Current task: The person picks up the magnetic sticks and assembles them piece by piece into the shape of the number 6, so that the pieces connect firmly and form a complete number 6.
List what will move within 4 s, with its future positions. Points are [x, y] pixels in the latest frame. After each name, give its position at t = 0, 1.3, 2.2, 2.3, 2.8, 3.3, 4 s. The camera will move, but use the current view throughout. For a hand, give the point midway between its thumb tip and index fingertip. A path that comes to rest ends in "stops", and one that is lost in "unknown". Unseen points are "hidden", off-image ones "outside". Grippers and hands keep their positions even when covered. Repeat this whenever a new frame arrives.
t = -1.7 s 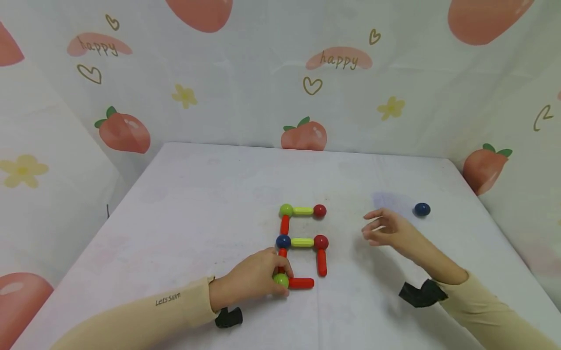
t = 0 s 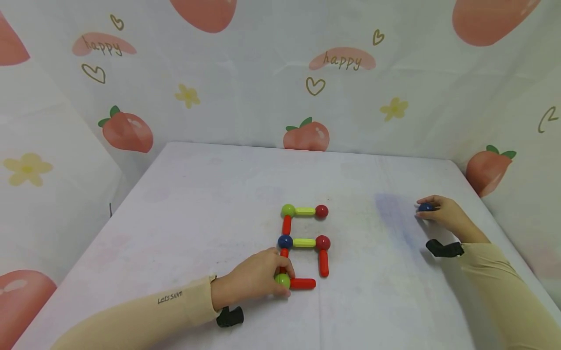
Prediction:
blue magnetic ball: [426, 209] [380, 211] [346, 248] [344, 251] [335, 264] [329, 277] [327, 284]
right hand: [417, 210] [372, 211] [340, 251] [337, 254] [329, 268] [323, 280] [322, 288]

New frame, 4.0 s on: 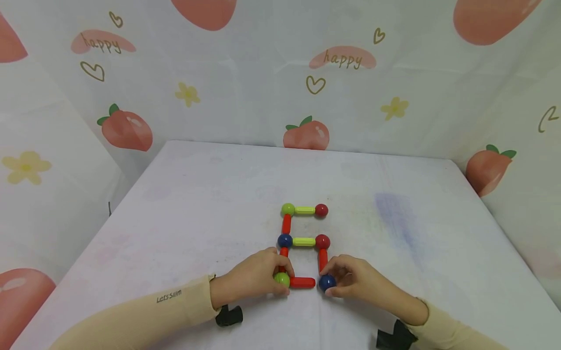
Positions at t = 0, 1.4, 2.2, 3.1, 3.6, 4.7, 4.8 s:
right hand: [322, 287] [320, 287] [327, 266] [321, 266] stops

